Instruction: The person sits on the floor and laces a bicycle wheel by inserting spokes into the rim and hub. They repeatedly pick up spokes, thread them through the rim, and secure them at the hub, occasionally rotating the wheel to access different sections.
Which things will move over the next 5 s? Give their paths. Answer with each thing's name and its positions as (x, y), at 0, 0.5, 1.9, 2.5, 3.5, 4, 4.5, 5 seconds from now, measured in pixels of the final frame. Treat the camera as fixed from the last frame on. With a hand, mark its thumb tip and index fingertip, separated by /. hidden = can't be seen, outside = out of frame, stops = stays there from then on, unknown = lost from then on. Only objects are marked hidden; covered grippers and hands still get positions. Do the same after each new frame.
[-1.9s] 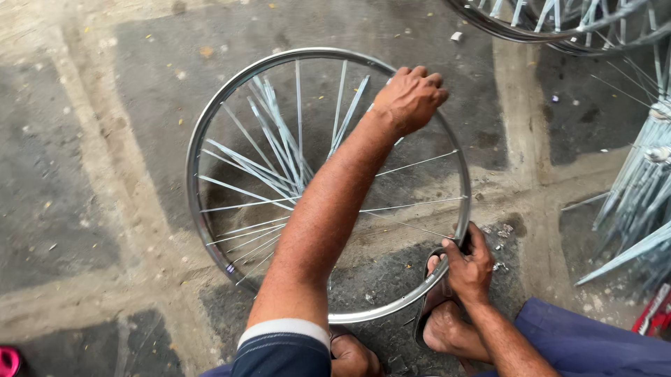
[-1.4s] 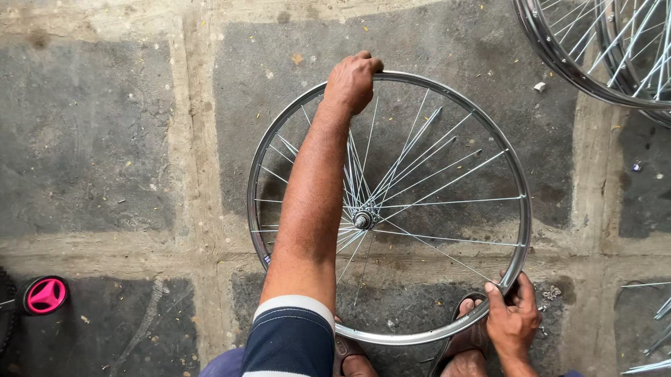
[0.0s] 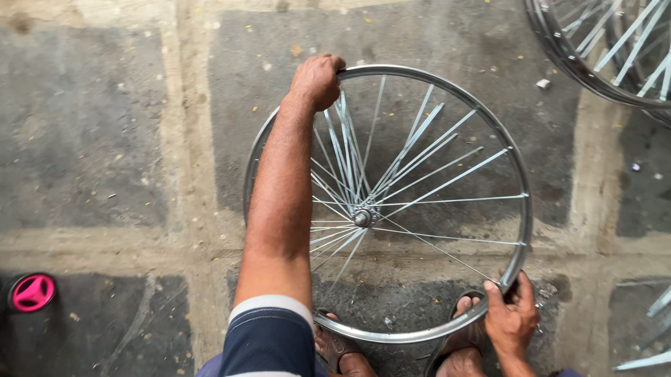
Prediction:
silver spoked bicycle wheel: (377, 209) (381, 211) (388, 194) (390, 190) (379, 204) stops
left hand: (333, 76)/(348, 69) (424, 68)/(426, 82) (258, 120)/(266, 107) (280, 91)/(277, 78) (300, 95)/(299, 79) (374, 60)/(382, 62) (371, 68)/(379, 59) (371, 60)/(383, 63)
right hand: (492, 286)/(513, 270) (494, 283)/(512, 267) (494, 275)/(516, 259) (498, 273)/(521, 259) (497, 279)/(521, 263) (497, 278)/(520, 262) (502, 279)/(524, 262) (503, 278)/(525, 261)

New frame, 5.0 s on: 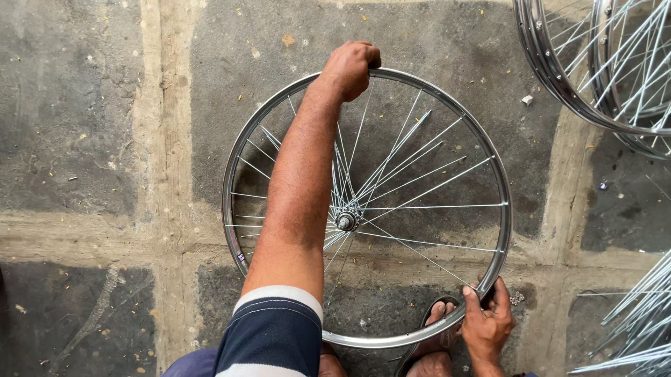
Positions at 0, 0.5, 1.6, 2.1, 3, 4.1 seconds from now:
silver spoked bicycle wheel: (359, 214) (360, 213) (364, 210) (355, 203) (327, 201) (329, 206)
left hand: (362, 65)/(373, 71) (365, 65)/(376, 64) (426, 72)/(431, 74) (458, 99)/(474, 88) (291, 250)/(280, 244) (348, 252)/(348, 253)
right hand: (470, 290)/(491, 274) (470, 292)/(493, 276) (470, 288)/(490, 273) (465, 286)/(489, 273) (413, 289)/(435, 272) (382, 325)/(376, 300)

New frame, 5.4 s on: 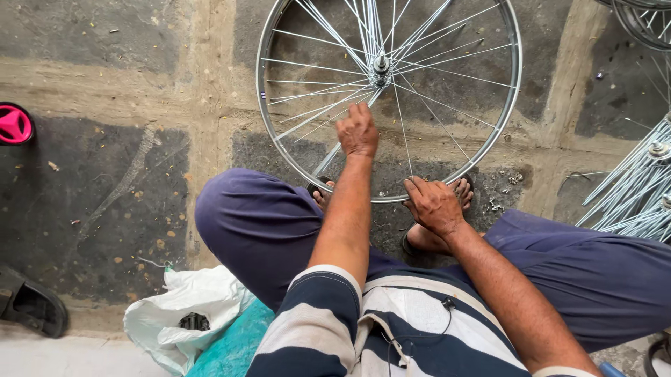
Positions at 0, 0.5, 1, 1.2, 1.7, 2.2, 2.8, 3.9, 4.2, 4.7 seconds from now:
silver spoked bicycle wheel: (385, 69) (384, 77) (382, 75) (378, 71) (379, 79) (375, 79) (374, 76) (396, 83) (394, 73) (413, 71)
left hand: (362, 116)/(361, 111) (352, 119)/(348, 109) (435, 142)/(418, 133) (435, 149)/(421, 139) (352, 79)/(353, 77) (347, 77)/(350, 71) (386, 135)/(375, 142) (435, 174)/(427, 183) (426, 165)/(421, 171) (432, 176)/(433, 168)
right hand: (407, 203)/(407, 181) (419, 196)/(412, 180) (408, 203)/(400, 188) (410, 203)/(406, 191) (412, 206)/(411, 193) (409, 209)/(416, 190) (411, 206)/(420, 187) outside (523, 238)/(531, 237) (507, 214)/(507, 214)

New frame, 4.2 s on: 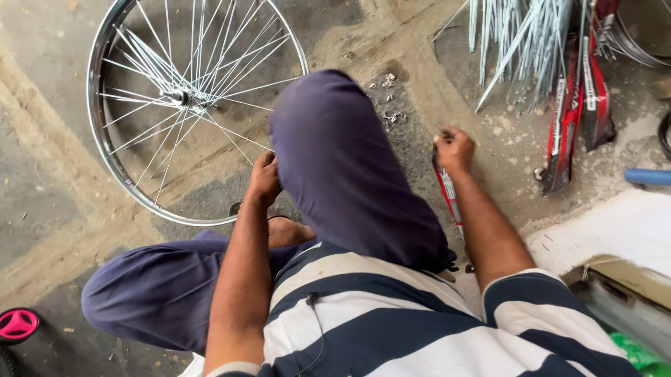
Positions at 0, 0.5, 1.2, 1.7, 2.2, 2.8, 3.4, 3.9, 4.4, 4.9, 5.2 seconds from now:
silver spoked bicycle wheel: (195, 102) (208, 85) (196, 86) (192, 94) (207, 122) (201, 120) (198, 119) (206, 131) (207, 144) stops
left hand: (283, 151)/(286, 156) (293, 156)/(294, 146) (289, 155)/(292, 148) (290, 152)/(294, 154) (310, 157)/(309, 157) (311, 149)/(314, 148) (311, 153)/(314, 150) (318, 153)/(324, 154) (307, 147)/(314, 153) stops
right hand: (435, 136)/(443, 129) (414, 121)/(415, 121) (393, 91)/(396, 84) (402, 87)/(402, 87) (392, 62)/(388, 51) (315, 157)/(316, 151) (314, 158)/(313, 152) (327, 153)/(325, 144) (320, 168)/(319, 159) (317, 161)/(324, 153) (317, 160)/(326, 153)

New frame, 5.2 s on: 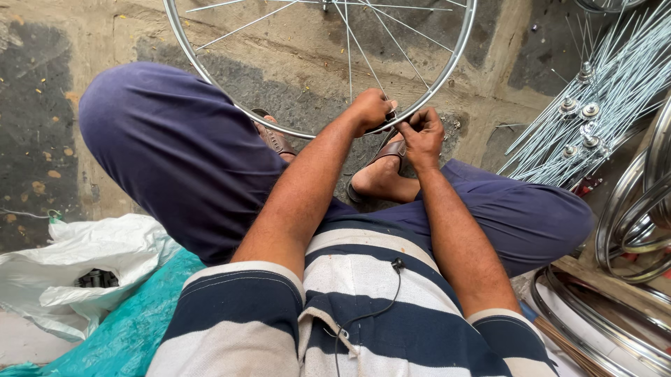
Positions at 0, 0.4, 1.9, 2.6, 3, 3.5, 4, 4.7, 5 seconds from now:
silver spoked bicycle wheel: (323, 10) (320, 8) outside outside outside outside outside outside (327, 2)
small metal spoke nipple: hidden hidden hidden (441, 144) (463, 125) (516, 80) (522, 102) hidden hidden
left hand: (397, 103)/(392, 114) (398, 111)/(395, 117) (412, 108)/(401, 110) (408, 105)/(396, 108) (410, 106)/(396, 110) (417, 111)/(406, 116) (412, 115)/(400, 119) (365, 90)/(359, 73) (387, 97)/(384, 104)
right hand: (399, 120)/(414, 122) (398, 119)/(402, 118) (458, 142)/(461, 138) (446, 139)/(457, 146) (451, 139)/(457, 144) (522, 82)/(527, 75) (525, 111)/(535, 101) (436, 96)/(442, 92) (432, 99)/(439, 95)

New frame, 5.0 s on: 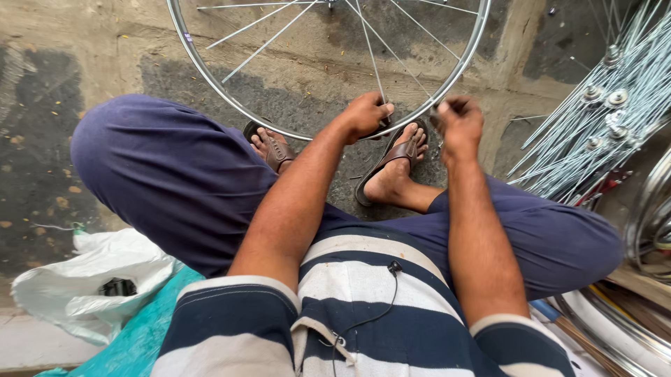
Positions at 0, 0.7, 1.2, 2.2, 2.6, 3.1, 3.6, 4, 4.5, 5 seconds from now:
silver spoked bicycle wheel: (329, 10) (325, 17) (324, 7) outside outside (330, 9) (307, 10) (312, 12) (316, 8) (310, 4)
left hand: (395, 106)/(392, 112) (411, 103)/(403, 110) (410, 100)/(403, 109) (411, 110)/(397, 94) (402, 101)/(396, 92) (412, 124)/(407, 121) (407, 124)/(409, 110) (411, 128)/(415, 112) (415, 124)/(414, 122) (410, 117)/(413, 113)
right hand: (443, 105)/(450, 101) (413, 125)/(428, 123) (414, 122)/(427, 121) (407, 122)/(411, 117) (410, 130)/(413, 125) (420, 138)/(420, 131) (410, 135)/(413, 130) (410, 137)/(413, 131) (420, 129)/(420, 122) (416, 123)/(425, 111)

